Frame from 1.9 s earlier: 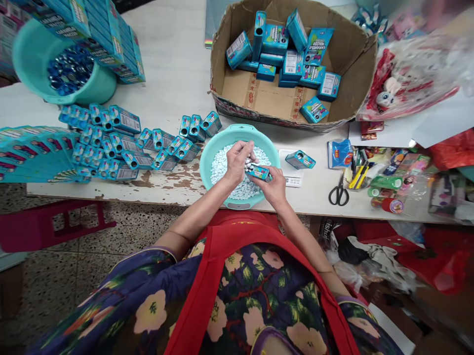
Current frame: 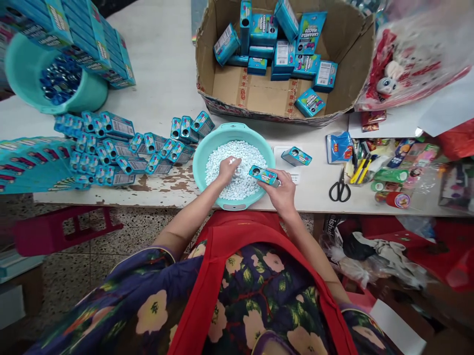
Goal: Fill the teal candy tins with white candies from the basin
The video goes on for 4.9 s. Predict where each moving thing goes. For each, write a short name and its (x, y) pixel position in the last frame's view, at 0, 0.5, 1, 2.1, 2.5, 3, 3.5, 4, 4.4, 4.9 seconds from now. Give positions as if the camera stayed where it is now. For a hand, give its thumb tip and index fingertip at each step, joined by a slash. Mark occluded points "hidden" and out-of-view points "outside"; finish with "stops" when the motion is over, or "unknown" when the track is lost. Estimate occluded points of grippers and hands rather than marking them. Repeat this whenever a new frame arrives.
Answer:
teal candy tin: (264, 177) (246, 177) (249, 175) (256, 174) (253, 172) (270, 186) (322, 190) stops
teal candy tin: (296, 157) (296, 157) (296, 157) (296, 157) (296, 157) (296, 157) (296, 157) (299, 154) (275, 166) (281, 164)
left hand: (251, 163)/(247, 168) (241, 151)/(239, 152) (249, 146)/(244, 152) (251, 140)/(250, 156) (238, 137)/(245, 153) (232, 136)/(236, 150) (251, 174)/(252, 173) (266, 154)/(266, 156) (258, 146)/(270, 150) (265, 150)/(267, 156)
right hand: (268, 185)/(274, 174) (252, 185)/(256, 174) (255, 182)/(258, 173) (256, 184)/(260, 171) (255, 182)/(260, 170) (273, 200)/(280, 186) (325, 196)/(340, 196) (303, 162)/(314, 158) (281, 172)/(286, 164) (290, 174)/(298, 165)

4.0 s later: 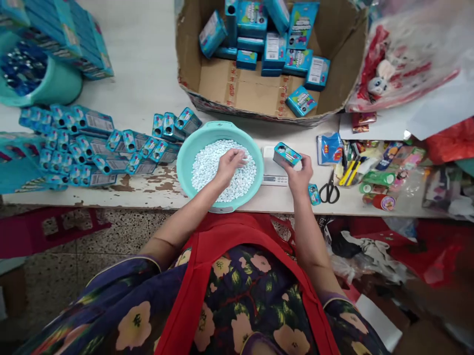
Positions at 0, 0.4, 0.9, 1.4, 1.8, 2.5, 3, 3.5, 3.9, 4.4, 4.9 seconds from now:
teal candy tin: (313, 194) (313, 194) (313, 194) (313, 194) (313, 194) (313, 194) (313, 194) (313, 194) (313, 194) (314, 192) (285, 159)
teal candy tin: (287, 156) (261, 169) (267, 166) (287, 160) (285, 157) (285, 157) (286, 155) (271, 161) (208, 177) (156, 171) (158, 170)
left hand: (251, 155)/(253, 157) (244, 146)/(256, 151) (251, 151)/(254, 157) (233, 158)/(234, 158) (230, 153)/(234, 161) (244, 169)/(249, 168) (260, 139)/(272, 141) (254, 154)/(258, 149) (217, 188)/(216, 171) (166, 175)/(150, 170) (231, 177)/(229, 167)
right hand: (291, 164)/(302, 160) (267, 175)/(272, 166) (276, 177)/(285, 168) (292, 168)/(301, 162) (307, 192)/(319, 183) (320, 205)/(338, 202) (290, 164)/(298, 155) (280, 171)/(289, 160) (244, 192)/(258, 167) (319, 198)/(332, 197) (297, 172)/(313, 159)

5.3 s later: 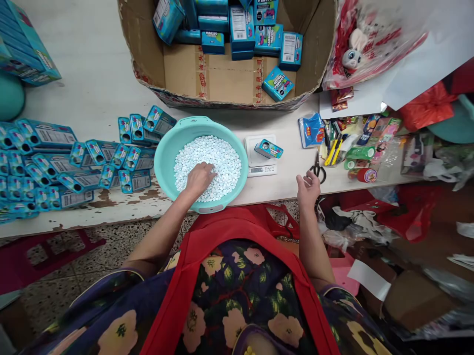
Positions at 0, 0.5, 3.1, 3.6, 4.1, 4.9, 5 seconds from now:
teal candy tin: (190, 12) (190, 12) hidden hidden outside (250, 135) (251, 151)
bunch of teal candy tins: (122, 147) (122, 147) (88, 163) (70, 154) stops
left hand: (223, 178)/(221, 173) (223, 176)/(223, 171) (143, 173)/(109, 196) (126, 176)/(89, 197) (184, 175)/(178, 164) (236, 177)/(228, 169) (233, 176)/(230, 171)
right hand: (307, 180)/(316, 175) (286, 170)/(300, 157) (129, 163)/(78, 126) (63, 93)/(32, 61) (201, 36)/(199, 5) (283, 137)/(260, 133) (278, 150)/(259, 146)

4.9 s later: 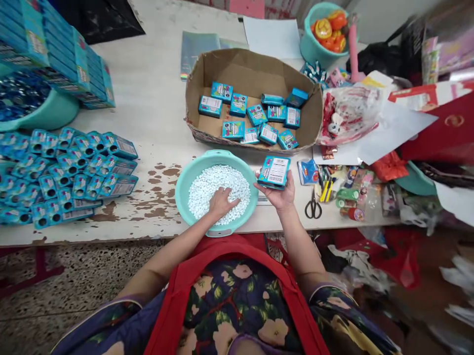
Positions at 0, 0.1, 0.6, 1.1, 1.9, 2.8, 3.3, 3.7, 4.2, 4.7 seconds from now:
teal candy tin: (274, 172) (272, 183) (288, 225) (246, 202) (238, 197) (236, 197) (244, 199) (247, 199) (234, 199) (237, 197)
left hand: (246, 205)/(239, 197) (243, 204)/(240, 199) (227, 184)/(233, 186) (233, 183)/(238, 186) (238, 175)/(233, 185) (234, 172)/(239, 183) (232, 174)/(234, 177) (242, 202)/(237, 200) (229, 180)/(229, 183) (240, 176)/(237, 182)
right hand: (297, 176)/(277, 170) (292, 185)/(274, 181) (300, 236)/(309, 232) (247, 213)/(257, 201) (237, 205)/(246, 198) (236, 205)/(244, 196) (244, 207)/(253, 198) (248, 208)/(258, 197) (234, 208)/(243, 200) (235, 205)/(245, 198)

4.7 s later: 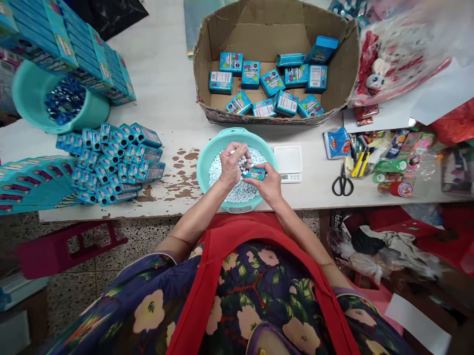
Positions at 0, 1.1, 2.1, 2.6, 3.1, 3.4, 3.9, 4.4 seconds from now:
teal candy tin: (254, 174) (257, 176) (260, 170) (294, 154) stops
teal candy tin: (239, 104) (239, 104) (239, 104) (240, 105) (248, 91) (253, 158) (273, 202) (271, 188)
left hand: (255, 148)/(252, 156) (232, 139)/(236, 152) (242, 153)/(244, 159) (263, 112)/(252, 91) (254, 81)/(246, 83) (259, 155)/(259, 157) (248, 177)/(237, 171) (251, 165)/(251, 168)
right hand: (252, 180)/(262, 174) (258, 185)/(267, 172) (265, 178)/(273, 166) (300, 158)/(309, 152) (302, 162)/(310, 153) (274, 177)/(289, 157) (274, 215)/(281, 203) (270, 196)/(279, 187)

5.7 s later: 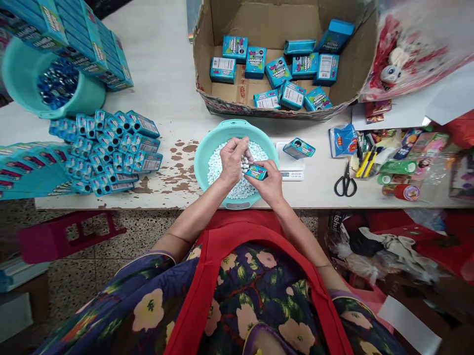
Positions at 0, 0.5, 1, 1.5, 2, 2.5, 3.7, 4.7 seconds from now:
teal candy tin: (256, 172) (258, 169) (267, 173) (261, 172) (251, 174) (256, 174) (317, 183) (336, 181)
left hand: (257, 138)/(253, 153) (261, 140)/(259, 153) (265, 154)/(263, 151) (250, 154)/(247, 161) (245, 145)/(244, 155) (249, 139)/(250, 158) (250, 147)/(249, 159) (263, 152)/(265, 153)
right hand: (255, 177)/(261, 168) (257, 177)/(263, 168) (266, 183)/(275, 171) (261, 180)/(269, 170) (250, 181)/(257, 171) (254, 179)/(261, 168) (318, 190)/(331, 182) (307, 153)/(319, 146)

